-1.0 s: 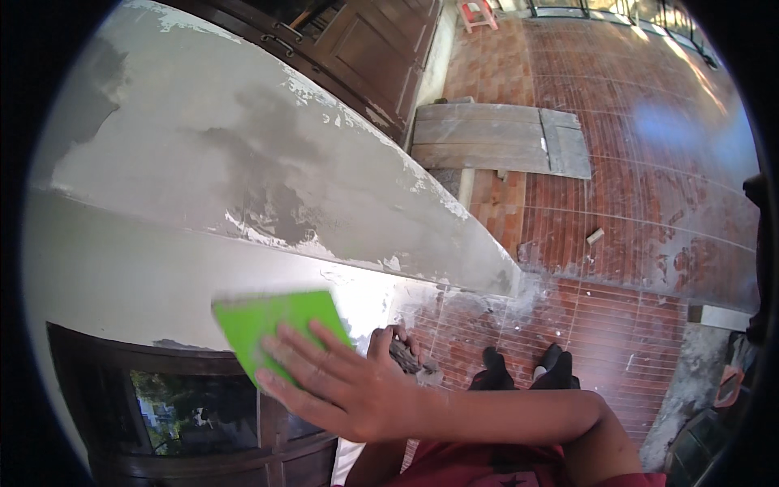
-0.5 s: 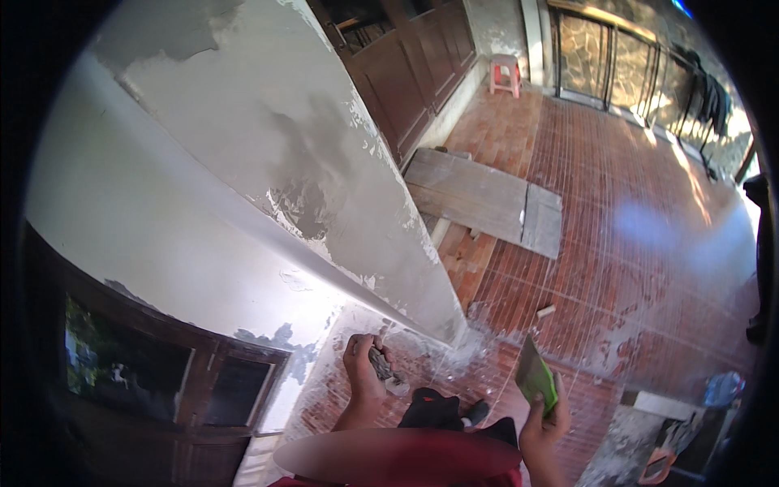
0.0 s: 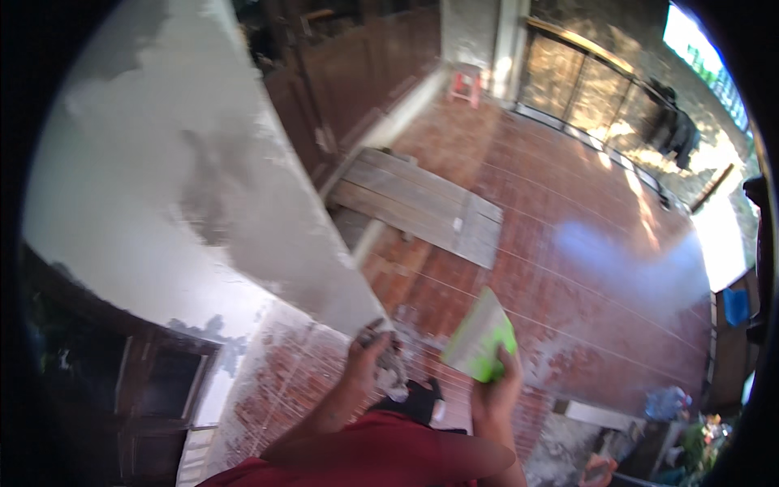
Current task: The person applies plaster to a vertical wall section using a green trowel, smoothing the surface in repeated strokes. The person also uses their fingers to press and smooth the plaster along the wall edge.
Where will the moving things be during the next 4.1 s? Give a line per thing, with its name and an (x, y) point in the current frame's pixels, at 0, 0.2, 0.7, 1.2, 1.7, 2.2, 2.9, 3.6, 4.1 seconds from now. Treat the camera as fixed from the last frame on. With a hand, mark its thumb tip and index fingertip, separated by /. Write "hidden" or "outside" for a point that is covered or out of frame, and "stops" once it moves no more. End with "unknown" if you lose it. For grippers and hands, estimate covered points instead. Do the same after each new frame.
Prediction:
green plastic trowel: (482, 337) (506, 308) (513, 298) (438, 306) (292, 298) (219, 258) (407, 302) (453, 355) (515, 327)
crumpled gray rag: (388, 360) (416, 346) (424, 331) (401, 415) (324, 417) (315, 414) (295, 390) (374, 381) (447, 373)
left hand: (387, 335)/(386, 322) (409, 310)/(410, 307) (424, 309)/(415, 303) (381, 390)/(374, 387) (306, 399)/(304, 396) (297, 393)/(298, 388) (284, 365)/(286, 369) (365, 358)/(382, 347) (435, 335)/(457, 314)
right hand: (503, 352)/(500, 331) (535, 320)/(536, 295) (543, 298)/(534, 273) (466, 295)/(448, 272) (317, 305)/(310, 287) (248, 266)/(236, 246) (419, 308)/(427, 296) (476, 350)/(470, 331) (534, 318)/(532, 304)

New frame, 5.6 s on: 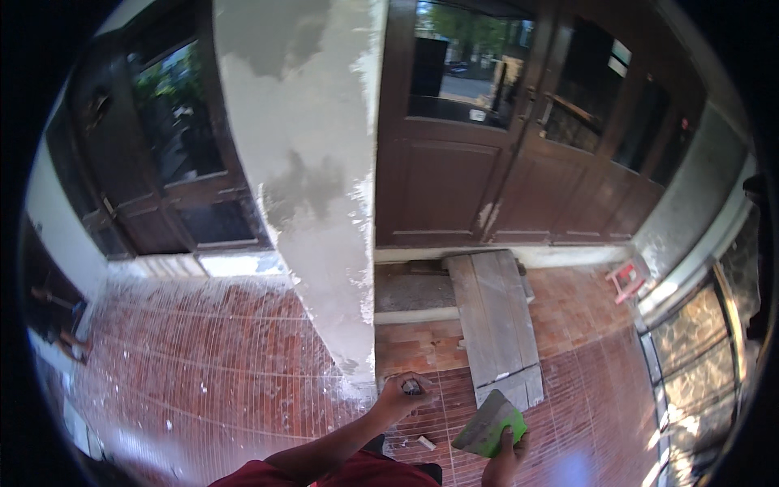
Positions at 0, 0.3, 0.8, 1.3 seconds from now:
green plastic trowel: (491, 425) (487, 403) (511, 398) (497, 405)
crumpled gray rag: (413, 388) (401, 405) (464, 455) (489, 478)
left hand: (435, 395)/(427, 389) (418, 396)/(402, 378) (477, 437)/(454, 417) (491, 473)/(452, 432)
right hand: (508, 429)/(510, 422) (501, 403)/(503, 392) (525, 390)/(520, 381) (513, 396)/(507, 386)

